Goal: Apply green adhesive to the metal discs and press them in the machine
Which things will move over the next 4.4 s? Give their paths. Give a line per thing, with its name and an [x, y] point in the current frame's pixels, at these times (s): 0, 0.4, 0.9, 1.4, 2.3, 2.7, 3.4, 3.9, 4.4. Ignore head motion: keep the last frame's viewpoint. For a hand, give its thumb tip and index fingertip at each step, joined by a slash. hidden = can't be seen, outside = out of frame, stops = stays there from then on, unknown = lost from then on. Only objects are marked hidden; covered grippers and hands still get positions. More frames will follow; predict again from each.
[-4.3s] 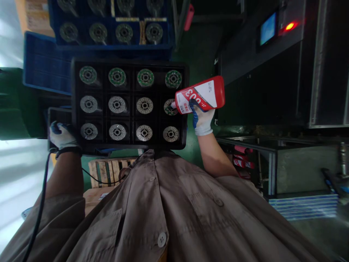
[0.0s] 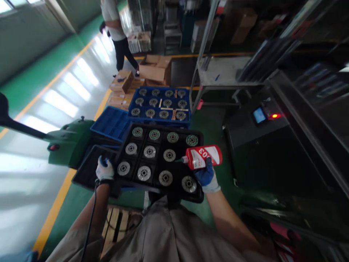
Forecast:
red and white adhesive bottle: [203, 156] [203, 155] [202, 152] [201, 150] [121, 179] [99, 177] [143, 153] [141, 155] [141, 155]
left hand: [106, 157]/[101, 154] [105, 157]/[101, 152] [105, 156]/[101, 152] [108, 159]/[103, 154] [115, 194]/[104, 179] [100, 183]/[93, 168] [147, 167]/[136, 144] [119, 172]/[118, 140] outside

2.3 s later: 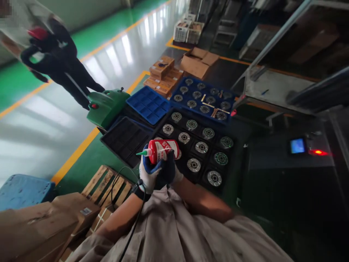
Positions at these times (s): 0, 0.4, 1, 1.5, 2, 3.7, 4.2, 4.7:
red and white adhesive bottle: [163, 151] [146, 142] [181, 137] [178, 139] stops
green electric pallet jack: [106, 107] [106, 107] [106, 107] [106, 107] [106, 107] hidden [113, 110] [104, 111]
left hand: [163, 159]/[150, 145] [148, 146]/[144, 133] [182, 151]/[176, 128] [158, 145]/[163, 119] [50, 89]/[58, 84] unknown
right hand: [171, 150]/[149, 147] [147, 166]/[149, 163] [176, 150]/[187, 139] unknown

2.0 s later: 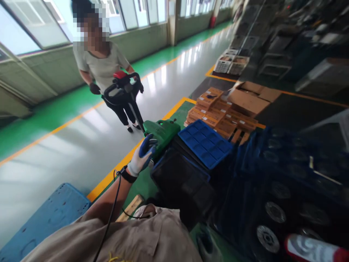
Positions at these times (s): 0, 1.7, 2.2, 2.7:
green electric pallet jack: [161, 135] hidden [159, 137] [154, 139]
right hand: [202, 234]/[202, 230] [117, 95]/[126, 95] [115, 95]/[123, 95] [118, 93]/[121, 93]

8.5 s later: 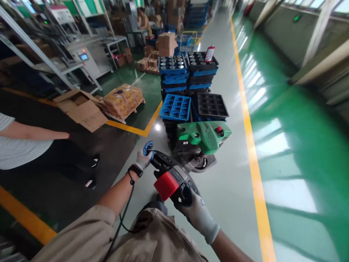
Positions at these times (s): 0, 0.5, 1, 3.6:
green electric pallet jack: [202, 140] [148, 169] [123, 193] outside
wooden pallet stacked with blue and black trays: [190, 89] [149, 109] [126, 129] outside
left hand: [152, 152]/[153, 143] [99, 153]/[104, 146] [75, 167]/[85, 159] outside
right hand: [177, 204]/[177, 192] [77, 222]/[94, 205] outside/[72, 245] unknown

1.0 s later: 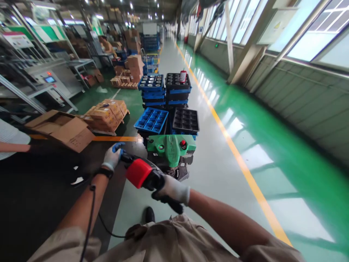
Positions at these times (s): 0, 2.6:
green electric pallet jack: [171, 150] outside
wooden pallet stacked with blue and black trays: [166, 103] [258, 188]
left hand: [121, 150]/[124, 145] outside

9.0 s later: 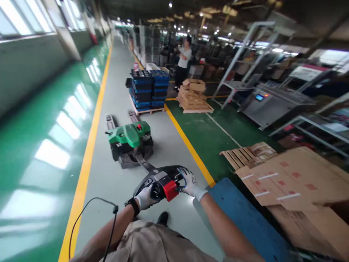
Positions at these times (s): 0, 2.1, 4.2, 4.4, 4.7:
green electric pallet jack: [130, 138] hidden outside outside outside

